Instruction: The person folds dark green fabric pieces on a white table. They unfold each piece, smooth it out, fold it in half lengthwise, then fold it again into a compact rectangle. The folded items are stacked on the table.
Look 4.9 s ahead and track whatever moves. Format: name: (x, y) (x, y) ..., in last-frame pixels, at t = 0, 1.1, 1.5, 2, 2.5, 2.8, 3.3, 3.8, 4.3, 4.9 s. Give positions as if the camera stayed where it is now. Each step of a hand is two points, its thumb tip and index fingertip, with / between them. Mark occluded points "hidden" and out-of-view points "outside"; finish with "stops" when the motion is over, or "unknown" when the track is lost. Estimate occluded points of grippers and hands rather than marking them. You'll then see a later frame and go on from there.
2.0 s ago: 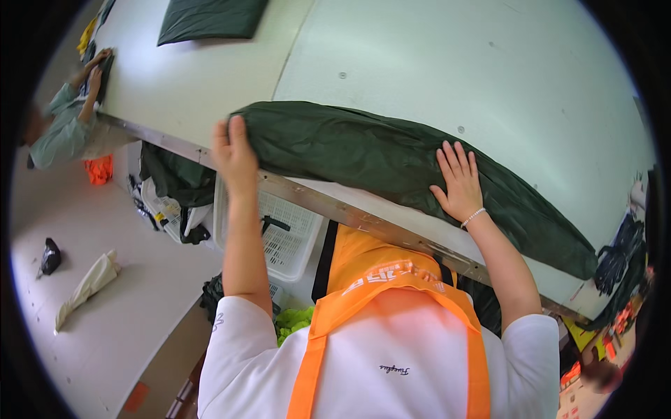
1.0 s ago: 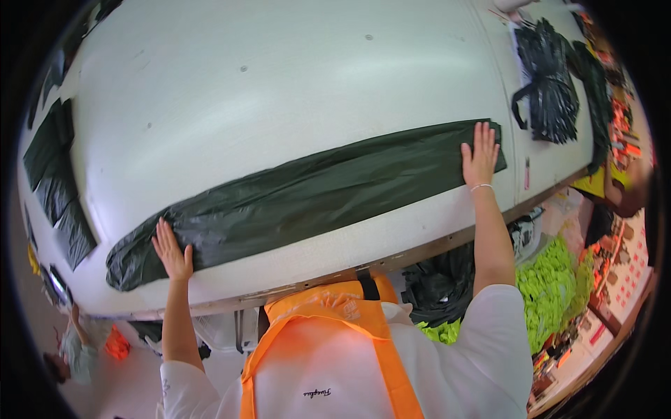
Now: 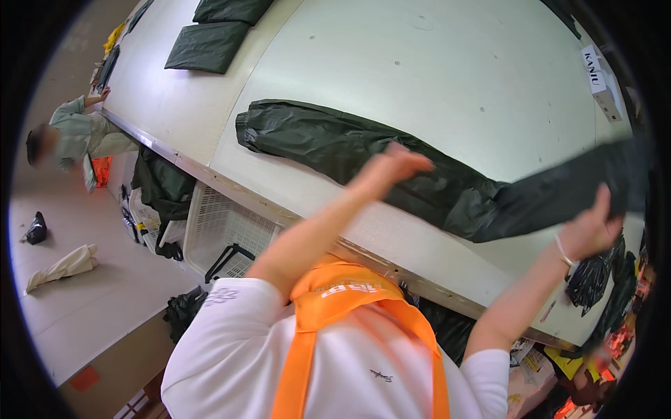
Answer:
dark green rain pants: (435, 191) (371, 154) (376, 153) (350, 136) (370, 145) (362, 140) (407, 156) (410, 150) (327, 93) outside
left hand: (405, 148)/(425, 164) (263, 119)/(250, 125) (311, 139)/(302, 109) (384, 154)/(382, 126) (357, 174)/(381, 180) (347, 194)/(344, 188) (395, 231)/(396, 211) (393, 123)/(369, 96) (296, 74)/(318, 90) outside
right hand: (605, 183)/(614, 184) (442, 229)/(447, 218) (459, 166)/(472, 146) (433, 202)/(441, 197) (439, 95)/(419, 113) (406, 87)/(410, 90) (461, 181)/(474, 171) (452, 175)/(476, 166) (397, 127)/(416, 114) (247, 1)/outside

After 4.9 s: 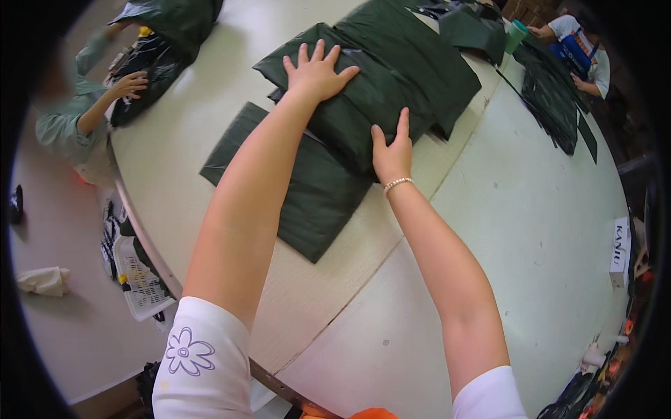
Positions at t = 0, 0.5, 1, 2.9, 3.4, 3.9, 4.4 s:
dark green rain pants: (348, 96) (352, 100) (370, 143) stops
dark green rain pants: hidden hidden hidden (458, 418) (460, 408) outside (430, 413)
left hand: (356, 71)/(335, 46) (361, 77)/(339, 47) (472, 367)/(494, 355) (434, 375)/(436, 364) outside/(411, 411) (419, 407)/(416, 395) (376, 373)/(352, 359)
right hand: (372, 128)/(405, 109) (459, 360)/(459, 352) outside outside outside/(506, 412) (516, 410)/(526, 401) (507, 418)/(525, 401)

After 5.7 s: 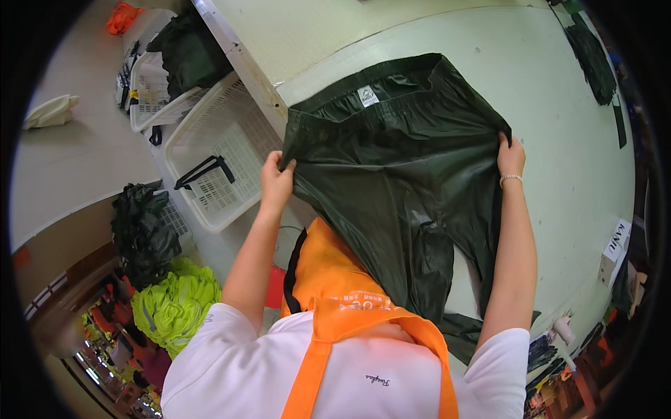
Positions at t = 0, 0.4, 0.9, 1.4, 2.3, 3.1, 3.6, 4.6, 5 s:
dark green rain pants: (404, 194) (414, 198) (399, 178) (420, 234) (448, 221) (453, 240) (478, 237) (430, 222) (433, 221)
left hand: (295, 162)/(289, 154) (437, 221)/(450, 181) (395, 136)/(397, 102) (404, 158)/(429, 145) (395, 154)/(425, 144) (390, 151)/(414, 147) (409, 151)/(430, 142) (457, 65)/(451, 57) (400, 62)/(384, 27)
right hand: (501, 131)/(502, 140) (449, 209)/(464, 187) (466, 331)/(476, 331) (506, 321)/(512, 324) (500, 323)/(504, 323) (544, 343)/(536, 335) (553, 363)/(553, 364) (531, 284)/(541, 280) (521, 315)/(534, 315)

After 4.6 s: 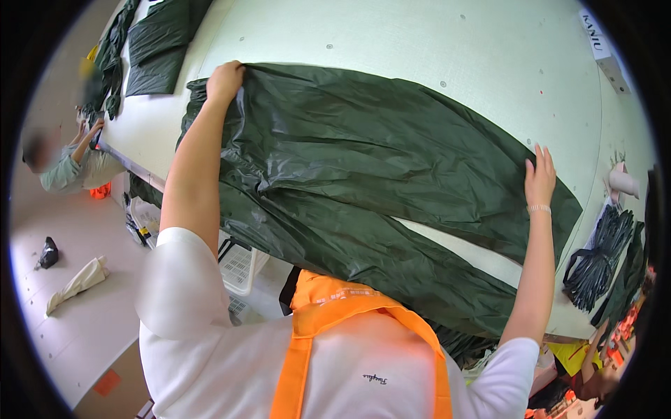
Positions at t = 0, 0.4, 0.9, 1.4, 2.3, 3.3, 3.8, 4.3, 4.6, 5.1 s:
dark green rain pants: (362, 183) (348, 184) (351, 178) (367, 179) (405, 190) (440, 158) (396, 155) (374, 159) (344, 159) (321, 167)
left hand: (242, 67)/(239, 64) (195, 120)/(170, 116) (196, 208)/(204, 208) (194, 203)/(200, 202) (115, 162)/(122, 152) (245, 168)/(244, 146) (241, 188)/(237, 170) (266, 225)/(258, 201) (168, 135)/(152, 134) (181, 105)/(184, 105)
right hand: (530, 160)/(538, 145) (547, 205)/(563, 193) (509, 327)/(511, 325) (509, 321)/(512, 322) (638, 250)/(632, 243) (627, 216)/(623, 211) (542, 255)/(543, 253) (546, 264)/(557, 269) (473, 145)/(481, 138) (340, 111)/(354, 116)

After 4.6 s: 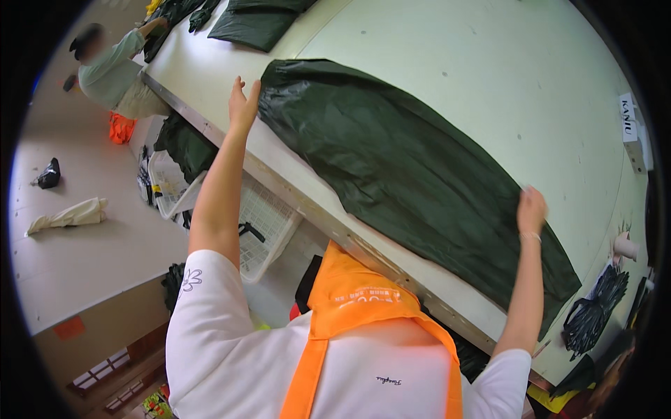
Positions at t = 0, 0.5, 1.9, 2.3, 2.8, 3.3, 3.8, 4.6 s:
dark green rain pants: (414, 173) (386, 154) (486, 231) (510, 255) (465, 224) (493, 222) (425, 230) (394, 202)
left hand: (262, 83)/(239, 76) (289, 61)/(286, 63) (440, 215)/(456, 182) (433, 210)/(447, 175) (327, 165)/(351, 141) (324, 137)/(345, 129) (328, 146)/(324, 143) (280, 168)/(287, 131)
right hand: (524, 191)/(530, 187) (437, 128)/(444, 137) (493, 208)/(511, 194) (567, 273)/(580, 277) (517, 329)/(530, 313) (518, 292)/(526, 278) (523, 319)/(524, 316) (387, 203)/(398, 175)

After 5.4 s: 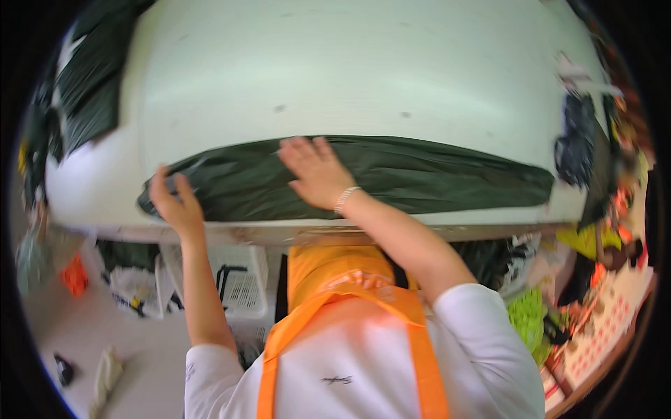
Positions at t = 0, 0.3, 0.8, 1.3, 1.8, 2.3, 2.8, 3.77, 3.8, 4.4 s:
dark green rain pants: (356, 176) (403, 178) (433, 161) (390, 135) (333, 169) (239, 140) (289, 144) (275, 123) (274, 124) (311, 133)
left hand: (205, 174)/(185, 163) (300, 185)/(279, 151) (291, 152)/(281, 118) (447, 157)/(447, 124) (147, 162)/(202, 137) (135, 151)/(142, 146) (164, 148)/(167, 150) (195, 101)/(179, 79) (195, 95)/(179, 72) (323, 139)/(340, 125)
right hand: (292, 183)/(285, 151) (390, 193)/(396, 160) (529, 176)/(541, 169) (528, 174)/(525, 174) (330, 79)/(291, 52) (260, 197)/(254, 179) (388, 211)/(378, 198) (405, 128)/(407, 107) (405, 130)/(407, 110) (414, 99)/(389, 97)

